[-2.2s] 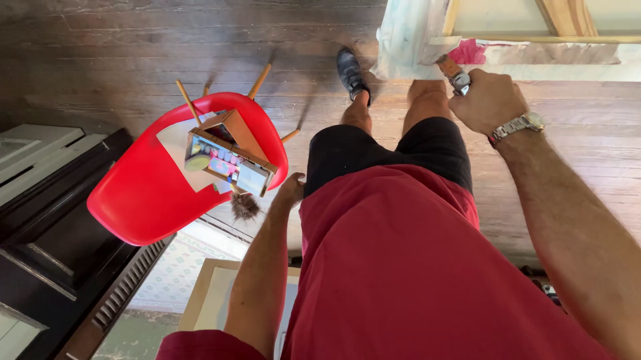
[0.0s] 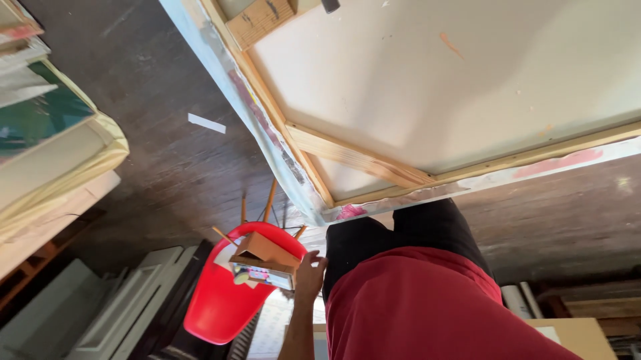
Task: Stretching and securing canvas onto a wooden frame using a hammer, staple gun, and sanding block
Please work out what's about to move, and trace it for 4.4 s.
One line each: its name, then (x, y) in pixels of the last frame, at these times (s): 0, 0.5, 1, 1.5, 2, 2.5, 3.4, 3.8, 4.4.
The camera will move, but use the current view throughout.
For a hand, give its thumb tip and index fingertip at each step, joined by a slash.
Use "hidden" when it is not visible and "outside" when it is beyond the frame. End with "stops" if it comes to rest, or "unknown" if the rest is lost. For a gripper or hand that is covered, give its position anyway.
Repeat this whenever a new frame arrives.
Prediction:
wooden-handled hammer: (330, 5) (330, 5) (330, 5) (293, 247) (302, 194) (293, 192) (284, 236) (275, 217) (280, 232)
wooden sanding block: (258, 20) (258, 20) (266, 18) (296, 258) (320, 194) (312, 188) (309, 192) (306, 190) (309, 184)
left hand: (323, 258)/(318, 250) (291, 86)/(271, 55) (274, 78)/(266, 50) (312, 277)/(319, 279) (298, 227)/(351, 230) (299, 223)/(343, 225) (302, 227)/(339, 221) (302, 225)/(338, 217) (303, 219)/(341, 219)

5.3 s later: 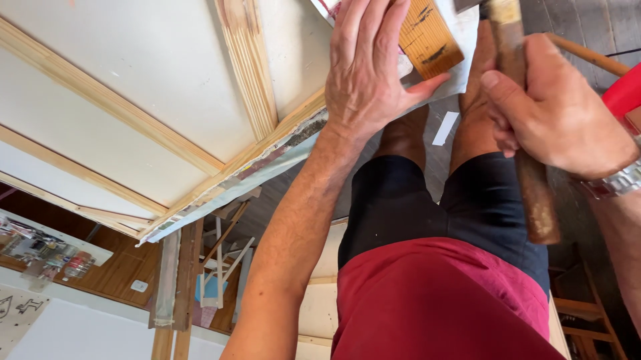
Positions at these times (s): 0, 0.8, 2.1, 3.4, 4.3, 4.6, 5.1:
wooden-handled hammer: (518, 90) (587, 137) (235, 3) stops
wooden sanding block: (429, 38) (538, 161) (407, 125) (482, 52) (492, 54) (462, 48) (464, 51)
left hand: (452, 67)/(401, 2) (554, 200)/(534, 138) (462, 144)/(370, 126) (261, 120)/(244, 105) (262, 111)/(243, 101) (260, 110)/(247, 100) (258, 105)/(247, 100)
right hand: (522, 89)/(513, 87) (536, 157)/(544, 137) (382, 74)/(389, 34) (476, 86)/(460, 31) (489, 91)/(478, 30) (463, 63)/(450, 21) (458, 63)/(456, 32)

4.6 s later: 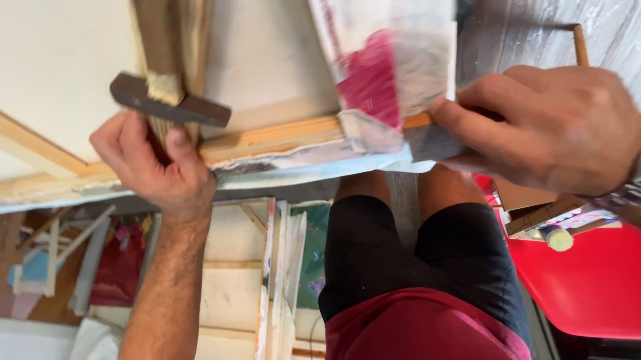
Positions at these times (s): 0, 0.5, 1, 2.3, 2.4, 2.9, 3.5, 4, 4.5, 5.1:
wooden sanding block: (446, 137) (445, 139) (520, 109) (448, 99) (461, 97) (468, 120) (439, 120) stops
left hand: (172, 136)/(146, 103) (170, 128)/(146, 104) (170, 137)/(155, 110) (170, 127)/(153, 107) (170, 129)/(154, 111) (166, 127)/(152, 105) (166, 128)/(149, 105) (167, 129)/(151, 107) (162, 127)/(148, 104) (158, 128)/(143, 103)
right hand: (443, 154)/(441, 101) (437, 149)/(443, 115) (489, 145)/(488, 92) (493, 87)/(455, 65) (505, 78)/(464, 66) (471, 136)/(448, 86) (443, 120)/(433, 91) (439, 124)/(433, 100) (436, 118)/(434, 101) (432, 133)/(428, 105)

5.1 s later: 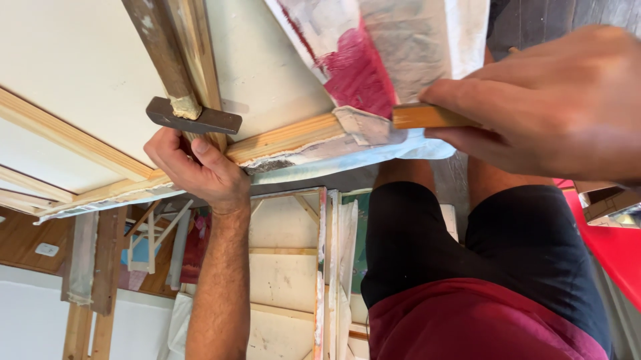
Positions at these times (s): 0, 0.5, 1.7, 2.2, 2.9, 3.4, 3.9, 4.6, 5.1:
wooden sanding block: (441, 116) (532, 39) (592, 96) (401, 208) (420, 243) (502, 285) outside hidden hidden
left hand: (193, 145)/(184, 124) (200, 139)/(192, 129) (202, 146)/(192, 126) (196, 151)/(182, 139) (379, 149)/(422, 139) (393, 192)/(405, 175) (412, 174)/(412, 150) (445, 135)/(372, 106) (439, 137)/(379, 107)
right hand: (434, 127)/(430, 99) (503, 71)/(475, 38) (605, 101)/(607, 71) (397, 215)/(407, 204) (414, 252)/(424, 238) (496, 301)/(510, 274) outside unknown

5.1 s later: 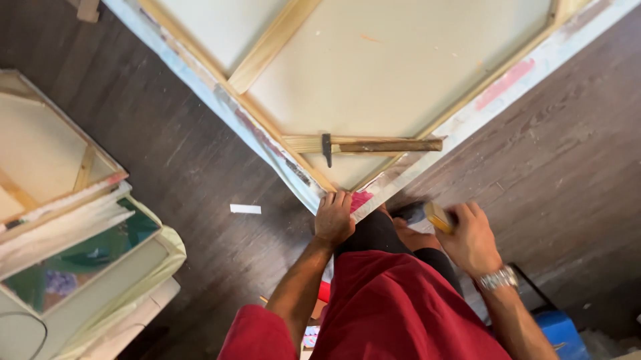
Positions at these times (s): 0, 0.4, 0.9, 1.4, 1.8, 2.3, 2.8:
wooden-handled hammer: (379, 147) (370, 146) (381, 147) outside outside outside (633, 157)
wooden sanding block: (440, 218) (389, 154) (400, 153) outside outside outside outside
left hand: (348, 215)/(350, 194) (341, 217)/(331, 203) (378, 217)/(370, 216) (531, 110)/(526, 112) outside (582, 224)/(571, 228) (572, 290)/(578, 298)
right hand: (437, 230)/(448, 214) (395, 148)/(395, 145) (409, 170)/(410, 144) outside outside outside outside

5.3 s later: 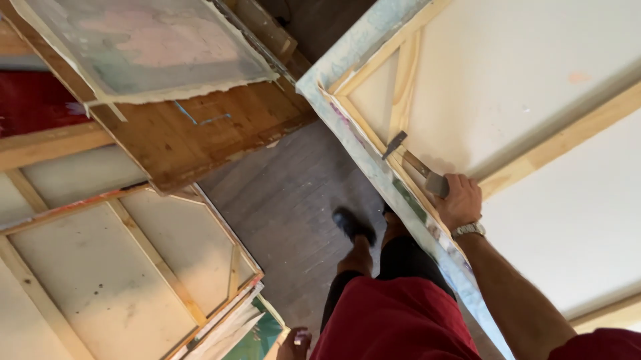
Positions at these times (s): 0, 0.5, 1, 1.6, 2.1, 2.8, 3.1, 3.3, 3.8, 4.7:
wooden sanding block: (438, 185) (451, 179) (497, 172) (497, 170) (489, 170) stops
wooden easel with board and taped painting: (165, 70) (165, 70) (165, 70) (165, 70) (165, 70) (165, 70) (165, 70) (165, 70) (149, 60) (158, 56)
left hand: (308, 334)/(307, 331) (269, 257)/(272, 257) (263, 204)/(267, 204) (268, 205)/(271, 202) (282, 196)/(283, 193) (75, 167)/(64, 166) (11, 164)/(4, 167) outside outside (2, 150)/outside
right hand: (427, 191)/(443, 179) (438, 187)/(453, 182) (482, 179)/(508, 177) (481, 179)/(510, 177) (434, 188)/(455, 185) (387, 189)/(397, 185) (376, 191)/(382, 191) (374, 200)/(379, 203) (380, 222)/(385, 223) (351, 216)/(355, 219)

